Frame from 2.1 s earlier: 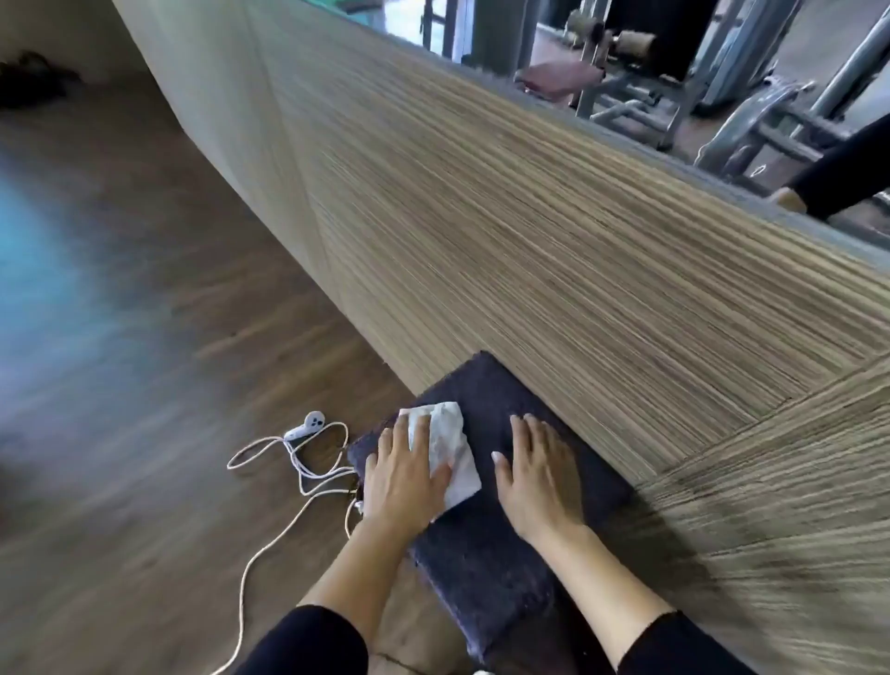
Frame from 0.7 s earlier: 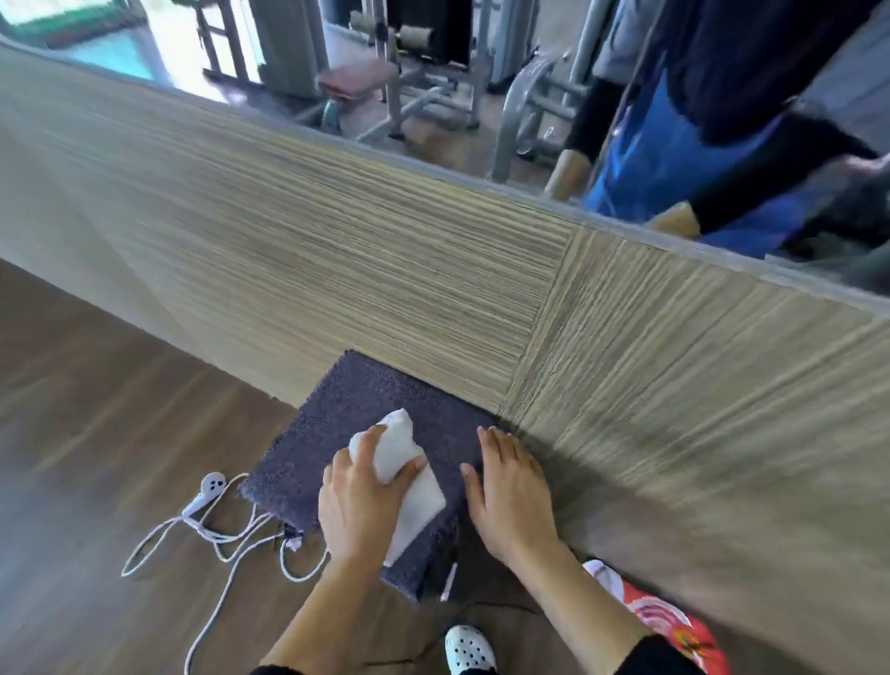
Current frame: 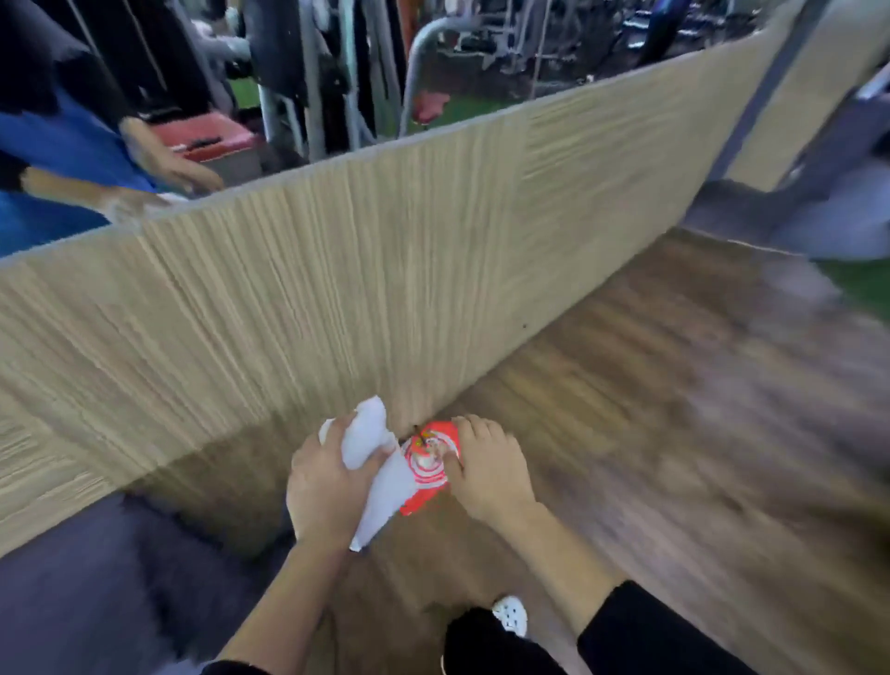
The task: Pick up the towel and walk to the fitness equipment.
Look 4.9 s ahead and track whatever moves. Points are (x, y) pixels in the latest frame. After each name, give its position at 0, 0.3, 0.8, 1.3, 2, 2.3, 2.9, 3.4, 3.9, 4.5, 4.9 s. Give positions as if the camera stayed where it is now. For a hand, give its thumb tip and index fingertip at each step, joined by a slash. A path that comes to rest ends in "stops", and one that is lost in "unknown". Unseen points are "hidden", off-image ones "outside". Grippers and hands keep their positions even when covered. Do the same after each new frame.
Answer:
white towel: (370, 468) (521, 402) (643, 297) (672, 197) (781, 140) (821, 137) outside outside outside outside outside
left hand: (386, 442)/(364, 426) (544, 382)/(520, 369) (671, 278)/(634, 269) (691, 187)/(677, 177) (801, 129)/(790, 131) (839, 130)/(834, 127) outside outside outside outside outside
right hand: (446, 449)/(454, 443) (588, 400)/(592, 405) (695, 306)/(699, 308) (722, 205)/(728, 217) (827, 149)/(825, 169) (857, 150)/(867, 157) outside outside outside outside outside

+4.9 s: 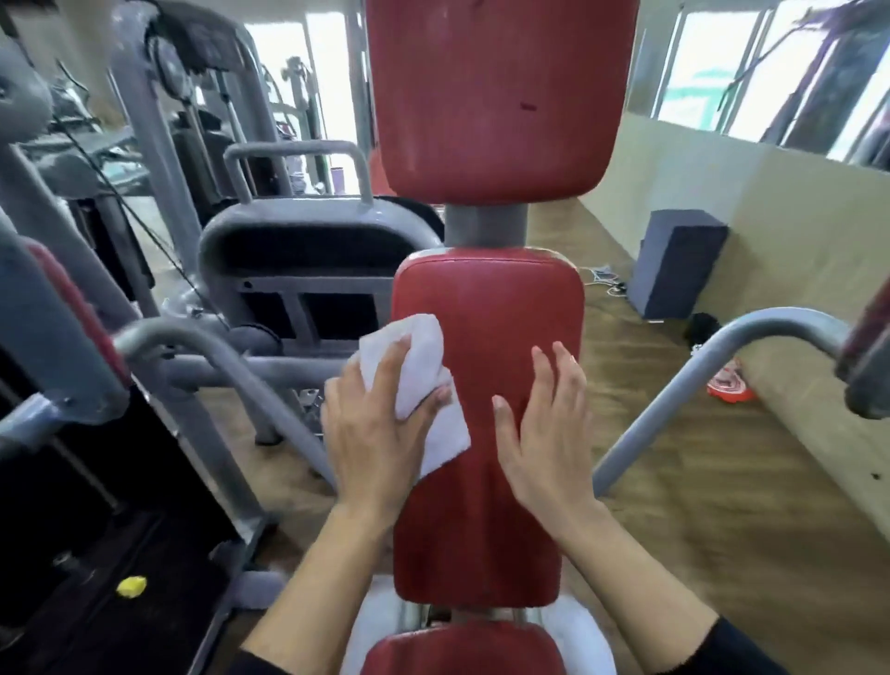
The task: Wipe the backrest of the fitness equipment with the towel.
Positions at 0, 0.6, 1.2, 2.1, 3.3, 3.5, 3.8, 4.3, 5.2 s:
white towel: (412, 394) (425, 116) (434, 38) (429, 33) (423, 24) (432, 125) (446, 3) (478, 7) (449, 109)
left hand: (445, 384)/(399, 339) (477, 104)/(456, 35) (497, 6)/outside outside outside (494, 92)/(491, 54) outside outside (525, 75)/(526, 57)
right hand: (507, 393)/(542, 352) (562, 115)/(639, 55) (566, 96)/(607, 27) (563, 101)/(604, 30) (563, 101)/(605, 30) (565, 103)/(609, 31) (569, 112)/(622, 42) (578, 120)/(632, 54) (572, 133)/(633, 71)

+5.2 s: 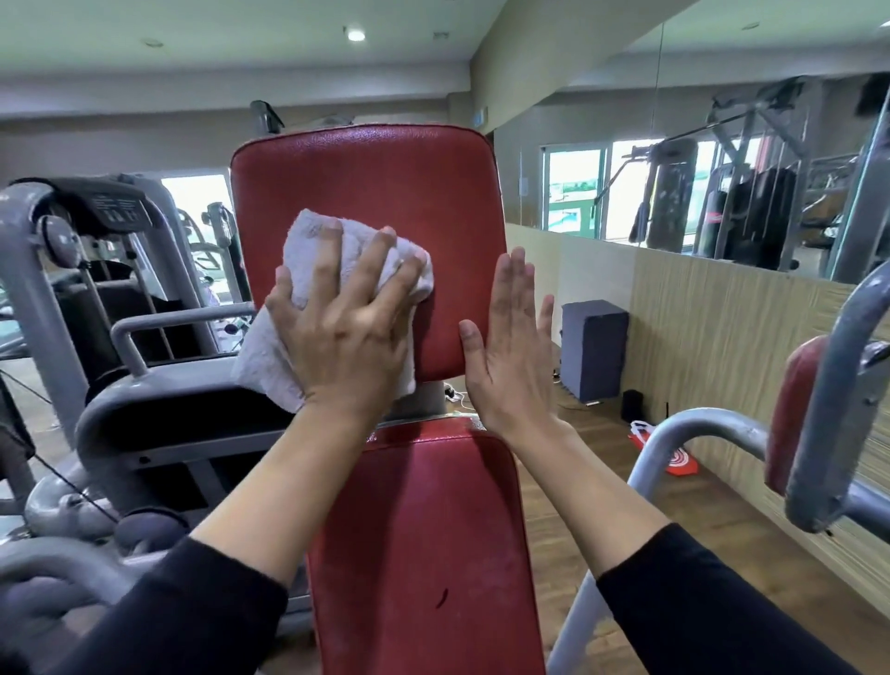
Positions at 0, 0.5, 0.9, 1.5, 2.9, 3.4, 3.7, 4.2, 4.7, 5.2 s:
white towel: (338, 310) (348, 347) (361, 239) (363, 297) (287, 316) (247, 278) (249, 326) (261, 341) (266, 368) (268, 337)
left hand: (410, 275)/(409, 257) (412, 326)/(420, 299) (432, 202)/(428, 181) (439, 292)/(443, 265) (308, 278)/(274, 244) (242, 240)/(252, 218) (245, 291)/(257, 267) (261, 309)/(267, 283) (259, 340)/(283, 310) (265, 314)/(273, 287)
right hand: (467, 315)/(511, 258) (470, 317)/(511, 258) (487, 324)/(525, 270) (468, 422)/(501, 358) (465, 381)/(516, 323) (324, 269)/(357, 202) (302, 268)/(328, 199) (307, 265)/(340, 199) (289, 263)/(342, 202) (297, 265)/(345, 202)

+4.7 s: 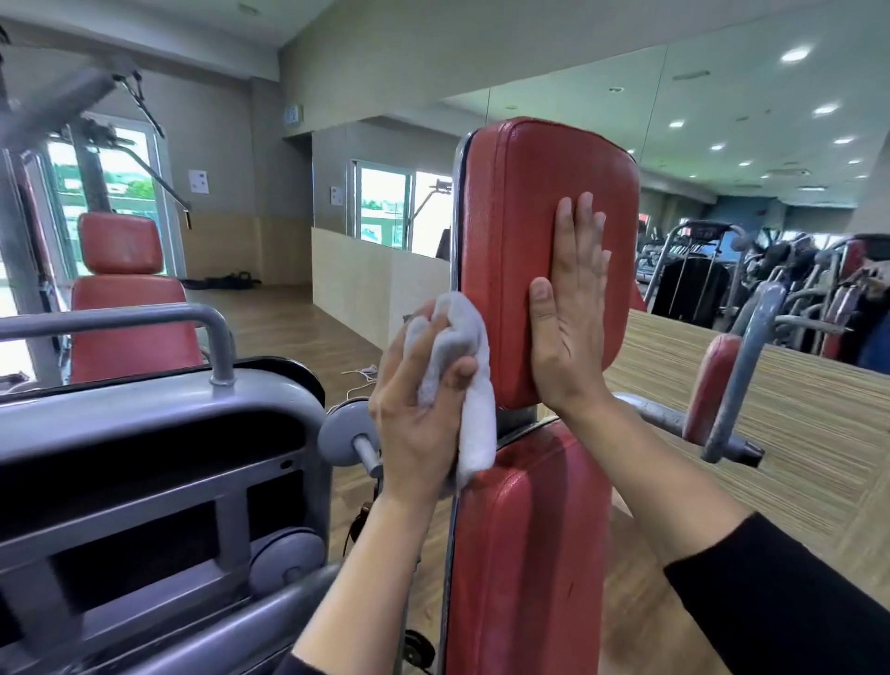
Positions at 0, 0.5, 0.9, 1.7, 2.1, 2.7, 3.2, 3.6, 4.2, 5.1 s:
white towel: (453, 383) (456, 345) (526, 486) outside (813, 450) (603, 307) (601, 326) (592, 317) (594, 308) (588, 251)
left hand: (470, 349)/(452, 315) (468, 318)/(453, 287) (533, 435)/(497, 383) outside (865, 405)/(794, 354) (617, 285)/(607, 234) stops
right hand: (539, 263)/(568, 205) (541, 265)/(569, 206) (596, 337)/(572, 272) outside/(761, 448) (778, 399)/(740, 371) (615, 264)/(590, 248) (617, 284)/(570, 263) (605, 277)/(569, 244) (608, 264)/(577, 229) (618, 195)/(581, 168)

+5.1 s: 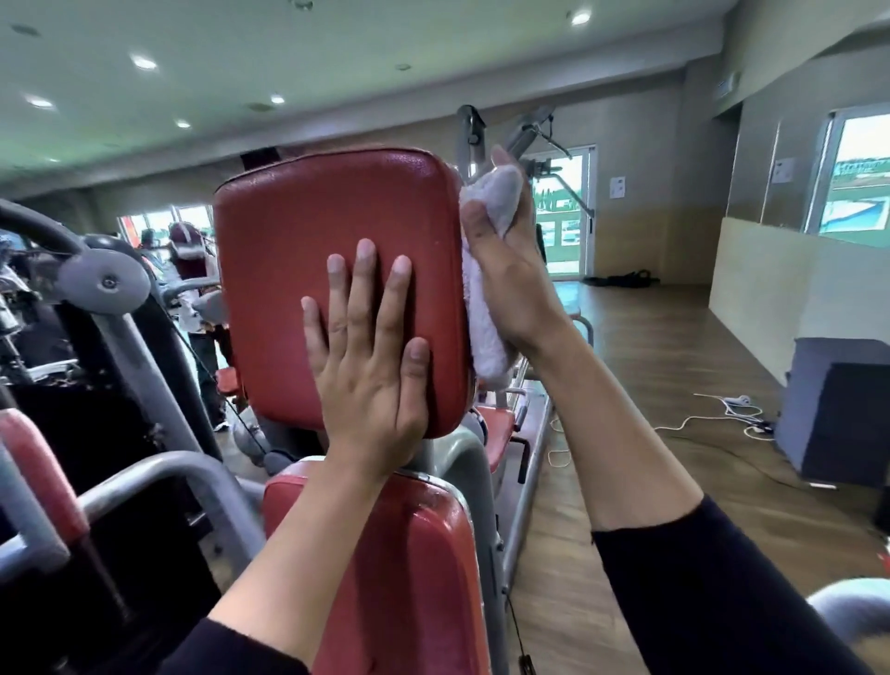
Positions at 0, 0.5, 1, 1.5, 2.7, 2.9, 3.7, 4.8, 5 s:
white towel: (488, 271) (475, 508) (381, 604) outside (240, 577) (235, 555) (261, 523) (318, 566) (316, 562)
left hand: (414, 328)/(392, 257) (381, 442)/(365, 371) (275, 569)/(285, 501) outside/(287, 555) (258, 553)/(269, 514) (251, 521)/(268, 484) (308, 533)/(299, 492) (358, 599)/(383, 577) (356, 582)/(378, 563)
right hand: (461, 191)/(491, 152) (461, 453)/(490, 394) (354, 578)/(403, 516) outside/(325, 576) (293, 514)/(338, 475) (300, 518)/(334, 476) (377, 572)/(408, 521) (421, 639)/(458, 585) (428, 653)/(464, 597)

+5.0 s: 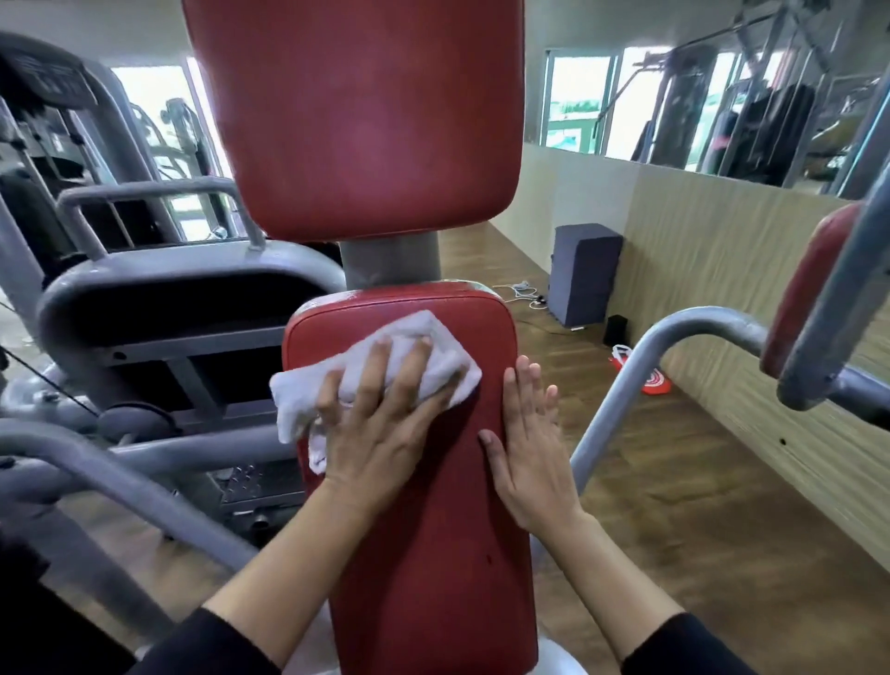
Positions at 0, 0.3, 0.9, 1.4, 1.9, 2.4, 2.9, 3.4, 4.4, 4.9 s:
white towel: (375, 383) (389, 386) (395, 447) (421, 462) (395, 493) (381, 515) (406, 504) (414, 522) (427, 524) (389, 530)
left hand: (419, 386)/(451, 351) (430, 409)/(469, 381) (448, 442)/(439, 401) (467, 465)/(488, 437) (439, 468)/(407, 434) (428, 499)/(429, 468) (407, 458)/(349, 449) (441, 477)/(419, 466) (456, 477)/(413, 466) (411, 486)/(382, 470)
right hand: (487, 421)/(515, 361) (482, 439)/(514, 385) (486, 455)/(523, 403) (503, 478)/(524, 429) (501, 487)/(521, 435) (466, 436)/(481, 382) (469, 437)/(477, 386) stops

